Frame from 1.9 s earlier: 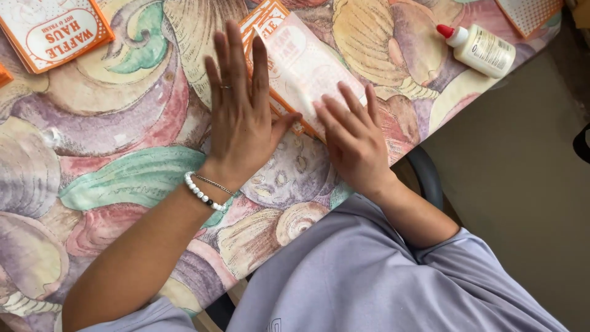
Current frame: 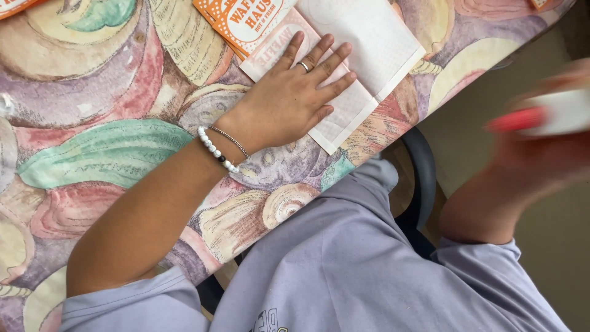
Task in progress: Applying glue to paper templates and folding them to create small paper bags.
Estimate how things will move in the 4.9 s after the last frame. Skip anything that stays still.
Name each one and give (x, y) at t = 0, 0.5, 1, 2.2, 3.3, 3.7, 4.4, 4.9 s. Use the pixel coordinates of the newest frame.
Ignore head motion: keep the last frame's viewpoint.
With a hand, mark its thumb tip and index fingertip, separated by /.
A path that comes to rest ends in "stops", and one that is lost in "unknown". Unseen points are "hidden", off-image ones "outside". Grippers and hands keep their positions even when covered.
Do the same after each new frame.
white glue bottle with red nozzle: hidden (406, 131) (397, 131) (434, 96) (515, 64) (517, 100) (435, 107) (458, 91)
left hand: (335, 108)/(355, 76) (330, 135)/(357, 107) (331, 138)/(355, 108) (328, 135)/(358, 103) (363, 113)/(377, 49) (335, 116)/(356, 84) (345, 126)/(357, 77) (343, 125)/(358, 77)

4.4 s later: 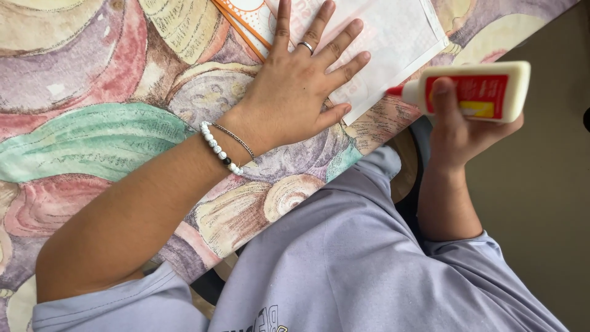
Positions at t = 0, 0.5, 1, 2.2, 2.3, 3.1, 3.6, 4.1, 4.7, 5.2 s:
white glue bottle with red nozzle: (468, 92) (496, 72) (524, 52) (525, 10) outside stops
orange and white Waffle Haus paper bag template: (360, 39) (362, 38) (364, 38) (353, 45) (354, 45) (376, 47) (347, 132) (395, 83) (389, 82) (379, 93)
left hand: (354, 110)/(370, 55) (353, 109)/(370, 55) (353, 111)/(370, 56) (344, 95)/(344, 95) (331, 85)/(334, 102) (378, 122)/(334, 117) (349, 72)/(358, 116) (358, 70)/(360, 76) (377, 58)/(368, 0) (372, 42)/(371, 39)
right hand: (441, 85)/(498, 99) (474, 65)/(529, 82) (499, 44)/(544, 61) outside unknown

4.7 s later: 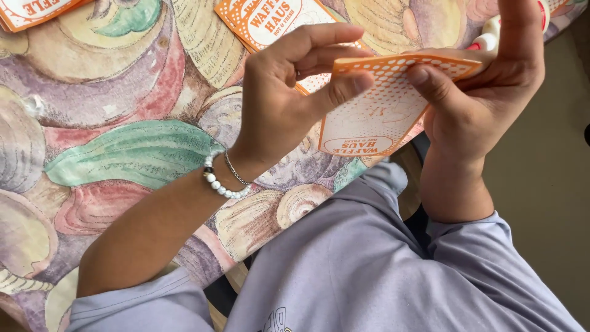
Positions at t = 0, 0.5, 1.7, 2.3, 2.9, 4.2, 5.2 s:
orange and white Waffle Haus paper bag template: (383, 103) (370, 119) (361, 90) (370, 74) (372, 74) (387, 105) (398, 102)
left hand: (369, 84)/(361, 41) (364, 72)/(364, 70) (330, 45)/outside (317, 26)/(310, 22) (320, 39)/(312, 41) (353, 156)/(355, 103) (348, 161)/(357, 107)
right hand: (415, 65)/outside (384, 96)/(406, 35) (398, 106)/(428, 5) (449, 63)/outside (446, 43)/outside (402, 85)/(374, 71) (457, 44)/(439, 43)

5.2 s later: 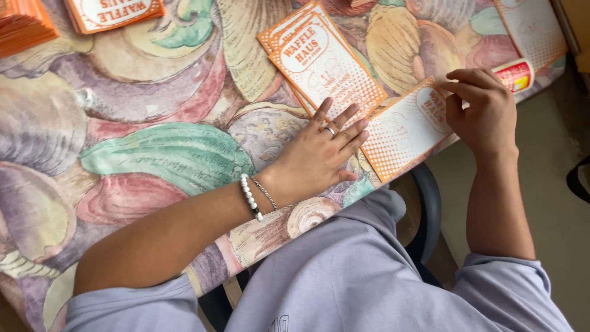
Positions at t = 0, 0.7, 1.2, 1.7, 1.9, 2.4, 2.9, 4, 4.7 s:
white glue bottle with red nozzle: (513, 77) (513, 77) (513, 77) (513, 77) (513, 77) (513, 77) (513, 77) (546, 131) (428, 151)
orange and white Waffle Haus paper bag template: (408, 129) (524, 43) (506, 24) (538, 13) (538, 13) (538, 13) (538, 13) (538, 13) hidden
orange and white Waffle Haus paper bag template: (327, 72) (327, 72) (340, 79) (352, 84) (353, 82) (350, 95) (378, 89) (374, 98) (372, 96)
left hand: (356, 180)/(368, 132) (358, 158)/(363, 113) (330, 130)/(335, 102) (340, 137)/(351, 110) (346, 138)/(357, 109) (319, 89)/(295, 69) (359, 85)/(383, 74) (354, 152)/(379, 117) (354, 158)/(381, 131)
right hand: (457, 89)/(442, 86) (560, 33)/(579, 14) (512, 11)/(531, 25) (403, 95)/(433, 50) (368, 119)/(387, 92) (339, 177)/(392, 98) (440, 107)/(434, 82) (533, 144)/(535, 115) (401, 150)/(438, 147)

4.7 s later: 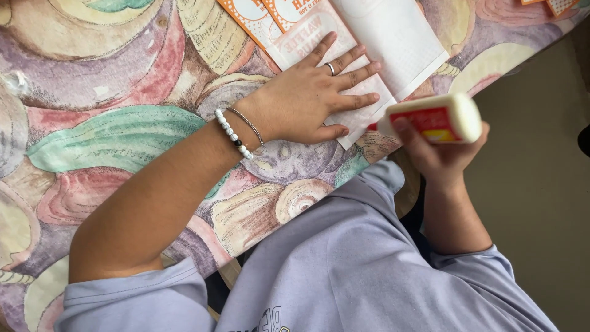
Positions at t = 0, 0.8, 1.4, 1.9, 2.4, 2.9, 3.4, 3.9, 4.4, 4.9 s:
white glue bottle with red nozzle: (431, 120) (437, 118) (426, 128) (436, 124) (459, 112) (448, 123) (510, 91) (541, 82) (539, 84) (442, 133)
orange and white Waffle Haus paper bag template: (367, 57) (367, 61) (368, 61) (371, 64) (373, 64) (373, 63) (350, 64) (363, 45) (379, 49) (392, 58)
left hand: (347, 133)/(377, 99) (349, 137)/(378, 97) (349, 137)/(378, 96) (348, 137)/(379, 97) (348, 135)/(379, 96) (346, 134)/(380, 95) (362, 127)/(380, 90) (395, 99)/(415, 52) (382, 107)/(398, 72) (375, 114)/(394, 81)
right hand: (401, 120)/(443, 114) (409, 114)/(464, 102) (402, 121)/(419, 112) (421, 116)/(472, 110) (445, 105)/(474, 112) (430, 116)/(440, 121) (518, 84)/(488, 87) (544, 76)/(517, 80) (539, 76)/(520, 80) (422, 124)/(442, 115)

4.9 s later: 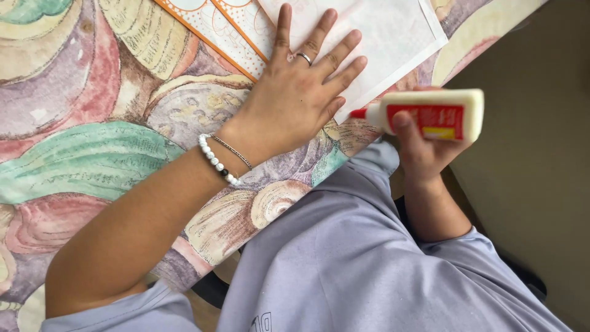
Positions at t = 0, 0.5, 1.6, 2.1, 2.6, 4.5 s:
white glue bottle with red nozzle: (427, 115) (414, 126) (482, 82) (515, 56) (531, 42) (520, 1)
orange and white Waffle Haus paper bag template: (360, 35) (356, 34) (357, 36) (357, 35) (357, 35) (335, 42)
left hand: (348, 102)/(367, 62) (348, 107)/(365, 60) (348, 108)/(367, 59) (348, 107)/(367, 58) (347, 107)/(366, 57) (326, 114)/(338, 85)
right hand: (403, 108)/(427, 94) (392, 115)/(426, 101) (462, 69)/(509, 72) (500, 43)/(533, 57) (520, 34)/(539, 48) (468, 34)/outside

